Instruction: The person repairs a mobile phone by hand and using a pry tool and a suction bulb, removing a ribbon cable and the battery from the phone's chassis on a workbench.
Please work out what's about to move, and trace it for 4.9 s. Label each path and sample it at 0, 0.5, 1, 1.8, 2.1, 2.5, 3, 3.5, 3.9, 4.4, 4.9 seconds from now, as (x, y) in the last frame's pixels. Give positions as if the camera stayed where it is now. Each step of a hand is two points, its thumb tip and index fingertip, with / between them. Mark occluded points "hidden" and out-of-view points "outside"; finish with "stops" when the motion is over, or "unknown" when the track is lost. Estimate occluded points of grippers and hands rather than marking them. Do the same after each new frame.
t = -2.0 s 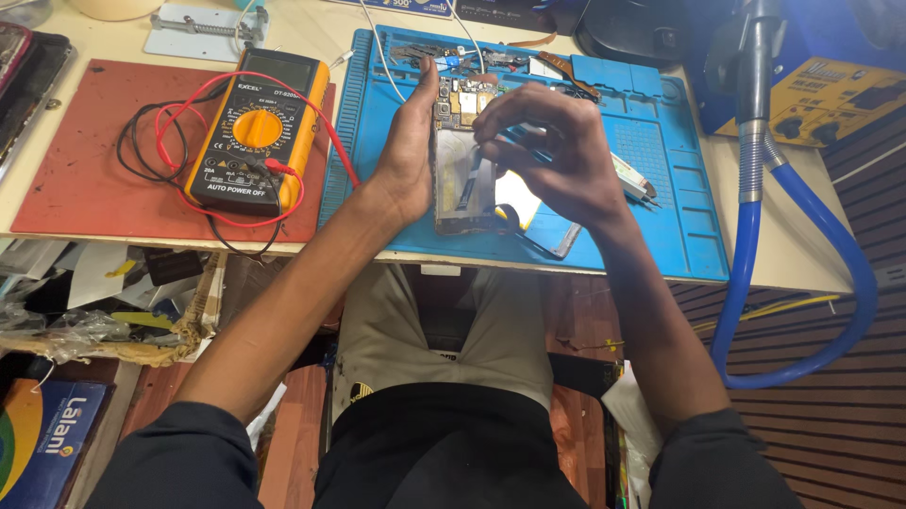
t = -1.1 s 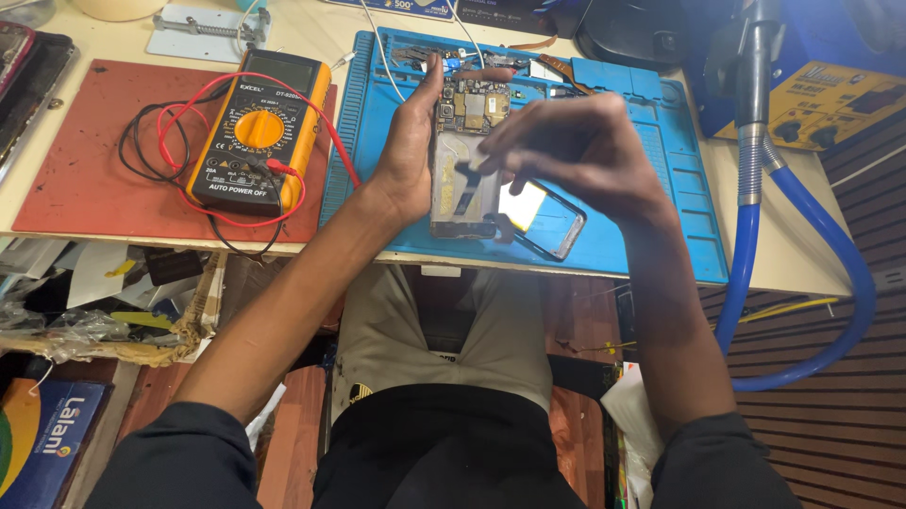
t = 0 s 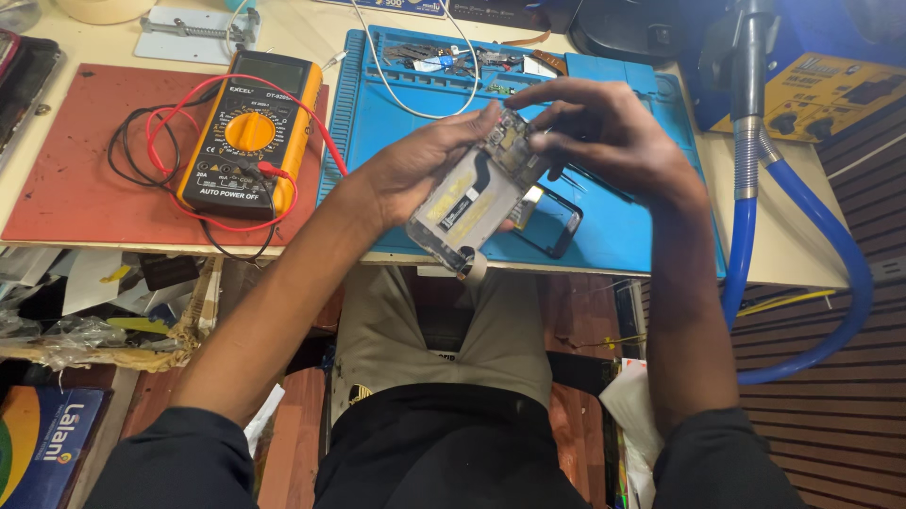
opened phone chassis: (478, 188) (475, 98) (471, 138) (449, 110) (447, 109) (446, 108) (442, 108) (444, 106) (442, 104) stops
flat metal pry tool: hidden hidden (597, 152) (587, 82) (577, 80) (581, 73) (582, 74) (566, 79) (572, 78) (568, 86) (550, 121)
left hand: (485, 103)/(523, 123) (459, 73)/(481, 64) (475, 93)/(479, 101) (488, 145)/(485, 60) (485, 140)/(484, 65) (488, 133)/(480, 73) (486, 112)/(476, 79) (483, 133)/(476, 77) (488, 135)/(475, 76) stops
right hand: (538, 150)/(518, 107) (522, 159)/(519, 127) (594, 157)/(616, 143) (595, 63)/(586, 69) (573, 80)/(557, 67) (592, 60)/(560, 63) (546, 90)/(542, 81) (522, 109)/(534, 84) (512, 110)/(526, 91) (510, 115)/(527, 94) (508, 127)/(544, 88)

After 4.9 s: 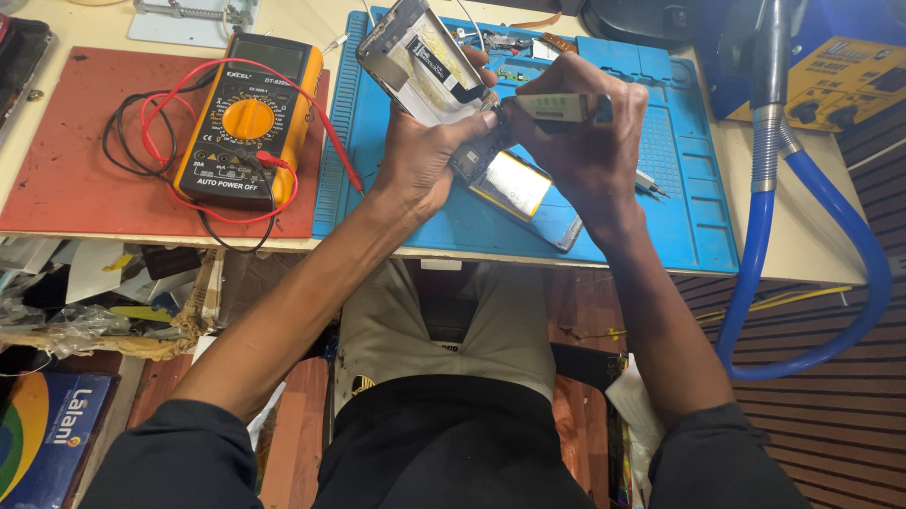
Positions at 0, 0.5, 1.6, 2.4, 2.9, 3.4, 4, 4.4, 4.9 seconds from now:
opened phone chassis: (440, 85) (437, 85) (425, 83) (422, 85) (421, 78) (427, 81) (433, 88) (437, 92) (438, 94)
flat metal pry tool: (559, 107) (549, 125) (537, 151) (529, 155) (555, 143) (567, 113) (567, 97) stops
left hand: (496, 125)/(475, 61) (490, 124)/(464, 57) (483, 110)/(461, 50) (483, 105)/(458, 44) (481, 108)/(458, 39) (489, 113)/(469, 52) (484, 114)/(475, 60) (482, 116)/(477, 62) (482, 118)/(479, 66)
right hand: (512, 114)/(551, 73) (496, 109)/(523, 111) (498, 102)/(513, 106) (499, 93)/(511, 97) (515, 108)/(520, 103) (524, 99)/(515, 80) (506, 103)/(511, 90) (513, 101)/(515, 90) (514, 103)/(518, 90)

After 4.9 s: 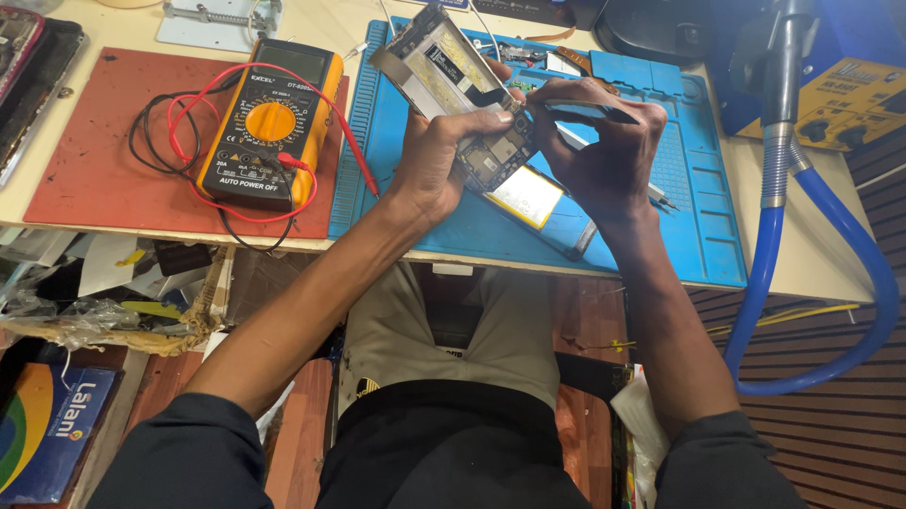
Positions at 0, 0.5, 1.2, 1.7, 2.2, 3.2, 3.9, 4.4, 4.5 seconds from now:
opened phone chassis: (459, 99) (462, 100) (430, 78) (460, 107) (459, 111) (459, 104) (453, 102) (450, 98) (448, 97)
flat metal pry tool: (585, 110) (588, 107) (685, 59) (620, 70) (582, 112) (554, 166) stops
left hand: (500, 124)/(500, 73) (504, 127)/(503, 74) (466, 95)/(462, 43) (507, 121)/(502, 87) (500, 103)/(501, 88) (507, 109)/(507, 92) (497, 97)/(498, 80) (495, 94)/(492, 73) (495, 93)/(490, 73)
right hand: (533, 110)/(537, 97) (539, 103)/(544, 96) (616, 62)/(652, 42) (557, 107)/(557, 99) (543, 105)/(546, 102) (566, 98)/(565, 73) (545, 100)/(547, 84) stops

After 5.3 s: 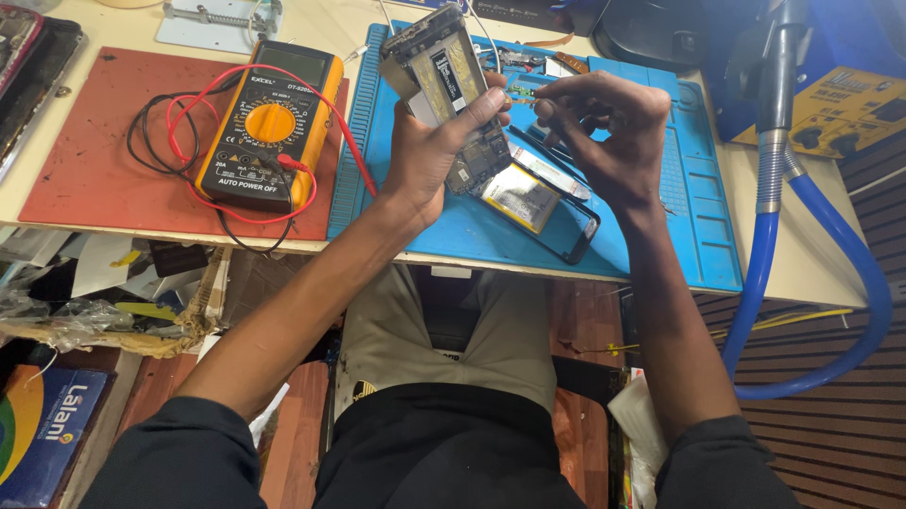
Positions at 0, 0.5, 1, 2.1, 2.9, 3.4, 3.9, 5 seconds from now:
opened phone chassis: (449, 102) (456, 106) (455, 107) (453, 112) (464, 113) (474, 118) (463, 115) (508, 179)
left hand: (498, 101)/(495, 82) (498, 96)/(502, 84) (497, 97)/(496, 84) (499, 104)/(496, 92) (513, 105)/(510, 93) (523, 110)/(512, 90) (511, 108)/(504, 90) (571, 154)/(534, 79)

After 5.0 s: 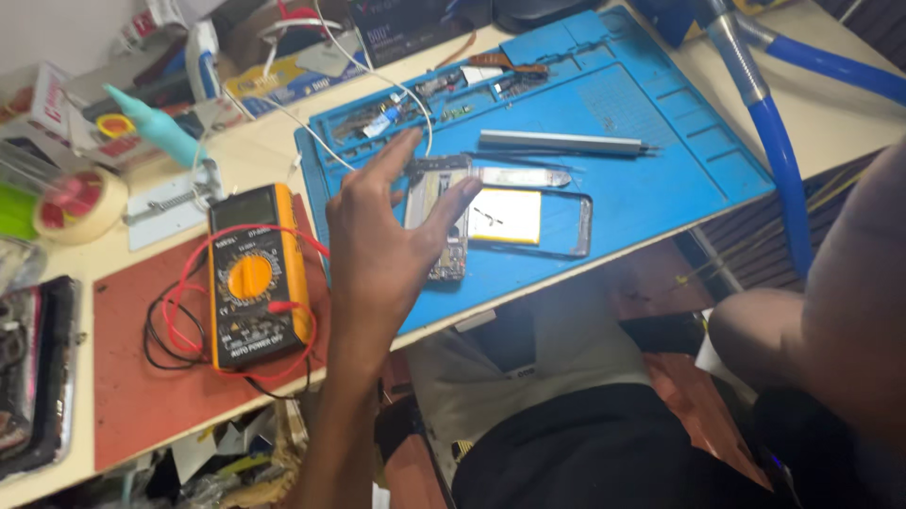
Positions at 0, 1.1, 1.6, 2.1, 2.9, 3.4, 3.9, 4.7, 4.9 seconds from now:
opened phone chassis: (437, 219) (392, 221) (392, 221) (408, 238) (415, 233) (401, 233) stops
left hand: (478, 180)/(416, 123) (639, 403)/(631, 355) (676, 450)/(691, 451) (453, 180)/(439, 180) (433, 190)/(429, 170) (396, 177)/(387, 171) (403, 180)/(371, 170) (399, 182)/(367, 175) (394, 186)/(366, 176)
right hand: outside outside/(877, 237) outside/(873, 260) (430, 152)/(436, 154) (421, 176)/(425, 173) (438, 180)/(425, 168) stops

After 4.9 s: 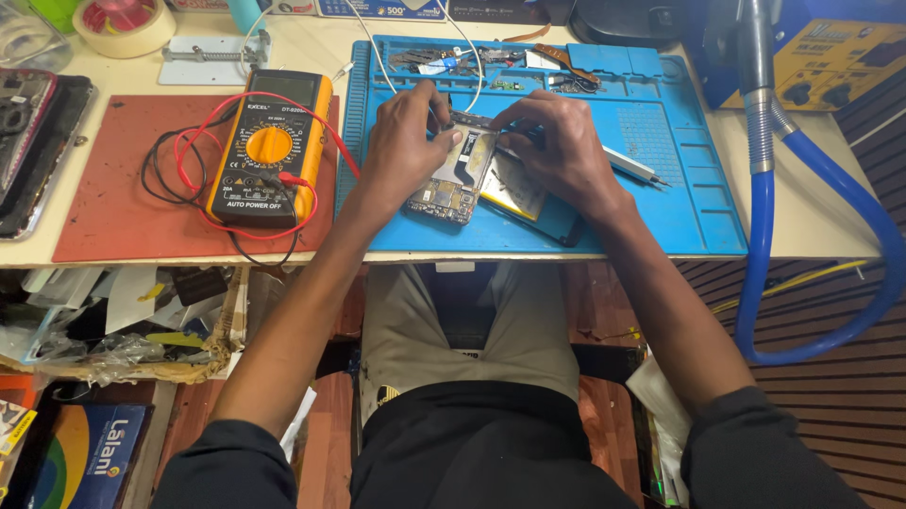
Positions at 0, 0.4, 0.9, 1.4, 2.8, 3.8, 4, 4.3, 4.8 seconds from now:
opened phone chassis: (457, 168) (458, 167) (478, 158) (495, 133) (431, 159) (438, 157) (435, 150) (441, 158) (450, 177)
silver pen-style screwdriver: (623, 163) (623, 163) (623, 163) hidden (567, 119) (527, 139) (528, 142) (543, 118) (599, 69)
black phone frame with battery: (527, 198) (527, 198) (527, 198) (527, 198) (527, 198) (513, 152) stops
left hand: (459, 135)/(440, 116) (440, 135)/(427, 108) (460, 120)/(442, 90) (472, 101)/(476, 85) (447, 90)/(465, 88) (428, 57)/(475, 82) (391, 49)/(465, 76) (413, 68)/(479, 89) (442, 75)/(494, 110)
right hand: (504, 141)/(497, 123) (515, 133)/(510, 109) (529, 116)/(514, 93) (541, 86)/(538, 58) (545, 179)/(564, 130) (535, 167)/(515, 124) (542, 142)/(523, 131) (551, 114)/(523, 115) (600, 64)/(608, 45)

